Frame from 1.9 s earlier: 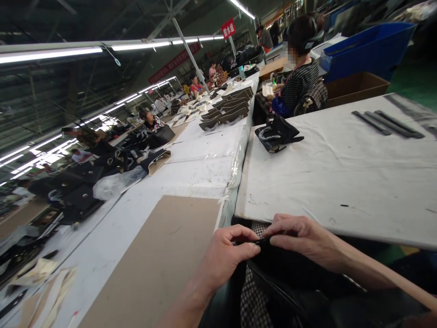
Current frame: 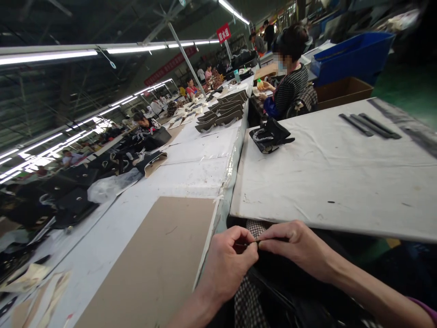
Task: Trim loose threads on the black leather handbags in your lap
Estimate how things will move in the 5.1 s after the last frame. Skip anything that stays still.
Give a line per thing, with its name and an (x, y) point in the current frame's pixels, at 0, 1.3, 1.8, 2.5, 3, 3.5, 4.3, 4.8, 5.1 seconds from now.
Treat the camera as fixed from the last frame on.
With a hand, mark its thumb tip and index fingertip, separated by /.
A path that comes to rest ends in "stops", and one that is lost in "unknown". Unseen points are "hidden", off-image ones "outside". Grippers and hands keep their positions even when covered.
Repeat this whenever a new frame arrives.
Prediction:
black crocodile-pattern leather handbag: (300, 293) (302, 309) (296, 324) (303, 276) (267, 290) (250, 322) outside outside outside
left hand: (256, 246)/(255, 252) (233, 249)/(237, 251) (263, 312)/(262, 280) (275, 293)/(280, 251) outside unknown
right hand: (261, 245)/(256, 249) (318, 286)/(301, 269) (337, 315)/(307, 294) (292, 247)/(285, 222) (294, 272)/(288, 231) (270, 268)/(261, 270) (265, 274)/(264, 289) (263, 266)/(256, 270) (261, 268)/(255, 272)

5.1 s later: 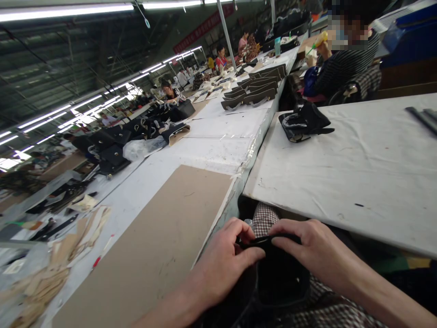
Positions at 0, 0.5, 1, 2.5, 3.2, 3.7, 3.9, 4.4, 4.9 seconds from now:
black crocodile-pattern leather handbag: (266, 282) (268, 284) (269, 279) (275, 278) (277, 282) (273, 289) (275, 288) (279, 286) (282, 283)
left hand: (261, 249)/(255, 243) (252, 249)/(253, 249) (257, 244)/(252, 247) (265, 240)/(268, 244) (262, 240)/(265, 247) (262, 248)/(264, 257) (260, 249)/(259, 260) (286, 251)/(272, 250) (277, 246)/(270, 260)
right hand: (275, 238)/(267, 240) (274, 237)/(266, 239) (278, 236)/(266, 234) (281, 238)/(269, 234) (282, 243)/(276, 247) (279, 245)/(274, 250) (282, 245)/(276, 245) (286, 240)/(281, 253) (282, 236)/(277, 255)

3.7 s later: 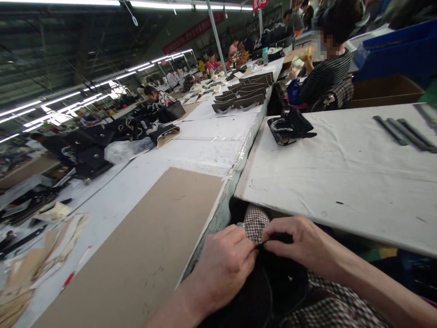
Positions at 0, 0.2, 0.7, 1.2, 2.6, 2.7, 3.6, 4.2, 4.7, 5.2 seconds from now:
black crocodile-pattern leather handbag: (265, 290) (267, 289) (271, 286) (274, 282) (304, 273) (302, 272) (285, 290) (322, 288) (353, 250) (322, 259)
left hand: (254, 249)/(255, 258) (252, 250)/(251, 261) (276, 250)/(264, 251) (268, 246)/(262, 260) (266, 250)/(265, 270) (268, 246)/(266, 261) (266, 235)/(253, 249) (278, 225)/(275, 242) (277, 234)/(273, 221) (281, 223)/(284, 229)
right hand: (270, 244)/(266, 250) (273, 244)/(267, 245) (277, 239)/(273, 253) (273, 236)/(269, 254) (301, 227)/(284, 220) (293, 221)/(278, 214) (282, 231)/(280, 232) (307, 218)/(301, 222) (412, 239)/(400, 213) (357, 243)/(334, 242)

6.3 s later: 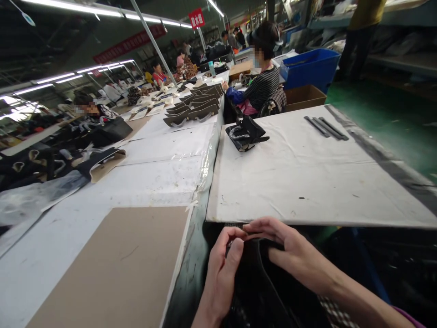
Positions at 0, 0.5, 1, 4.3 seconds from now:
black crocodile-pattern leather handbag: (270, 292) (263, 280) (285, 274) (357, 170)
black leather handbag: (246, 134) (246, 134) (246, 134) (230, 252)
left hand: (244, 240)/(249, 241) (239, 228)/(248, 228) (241, 225)/(245, 231) (226, 181)/(206, 199)
right hand: (264, 251)/(252, 232) (257, 236)/(248, 231) (257, 234)/(253, 233) (327, 228)/(320, 221)

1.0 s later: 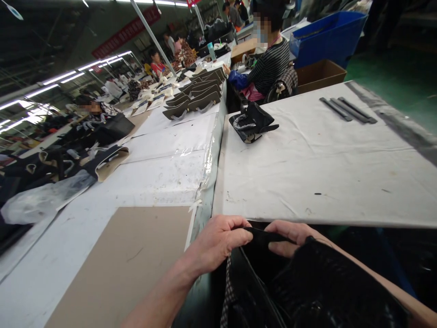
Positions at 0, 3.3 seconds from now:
black crocodile-pattern leather handbag: (300, 287) (398, 163)
black leather handbag: (252, 123) (235, 268)
left hand: (248, 237)/(253, 244) (223, 198)/(195, 224)
right hand: (268, 245)/(262, 241) (354, 236)/(343, 224)

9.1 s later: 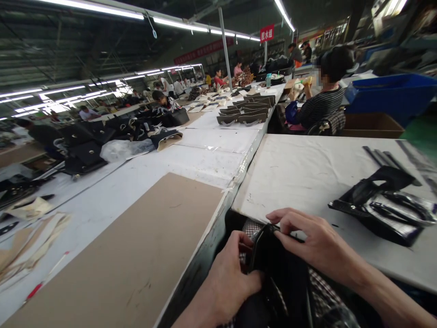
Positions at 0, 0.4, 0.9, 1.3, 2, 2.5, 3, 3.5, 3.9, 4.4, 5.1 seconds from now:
black leather handbag: (287, 282) (286, 291) (286, 294) (283, 288) (292, 291) (300, 289) (304, 284) (307, 292) (318, 301) (276, 274) (284, 286)
left hand: (265, 276)/(256, 252) (258, 281)/(252, 269) (258, 269)/(254, 266) (263, 269)/(260, 254) (261, 260)/(264, 268) (278, 238)/(279, 245) (275, 244)/(279, 256) (283, 254)/(281, 256) (277, 252)/(288, 237) (250, 224)/(252, 229) (275, 236)/(275, 236)
right hand: (283, 231)/(290, 241) (286, 241)/(285, 249) (278, 236)/(280, 245) (276, 226)/(278, 234) (277, 228)/(281, 234) (286, 234)/(289, 239) (299, 239)/(302, 247) (297, 241)/(315, 246) (286, 251)/(312, 248) (297, 286)/(285, 237) (305, 295)/(290, 260)

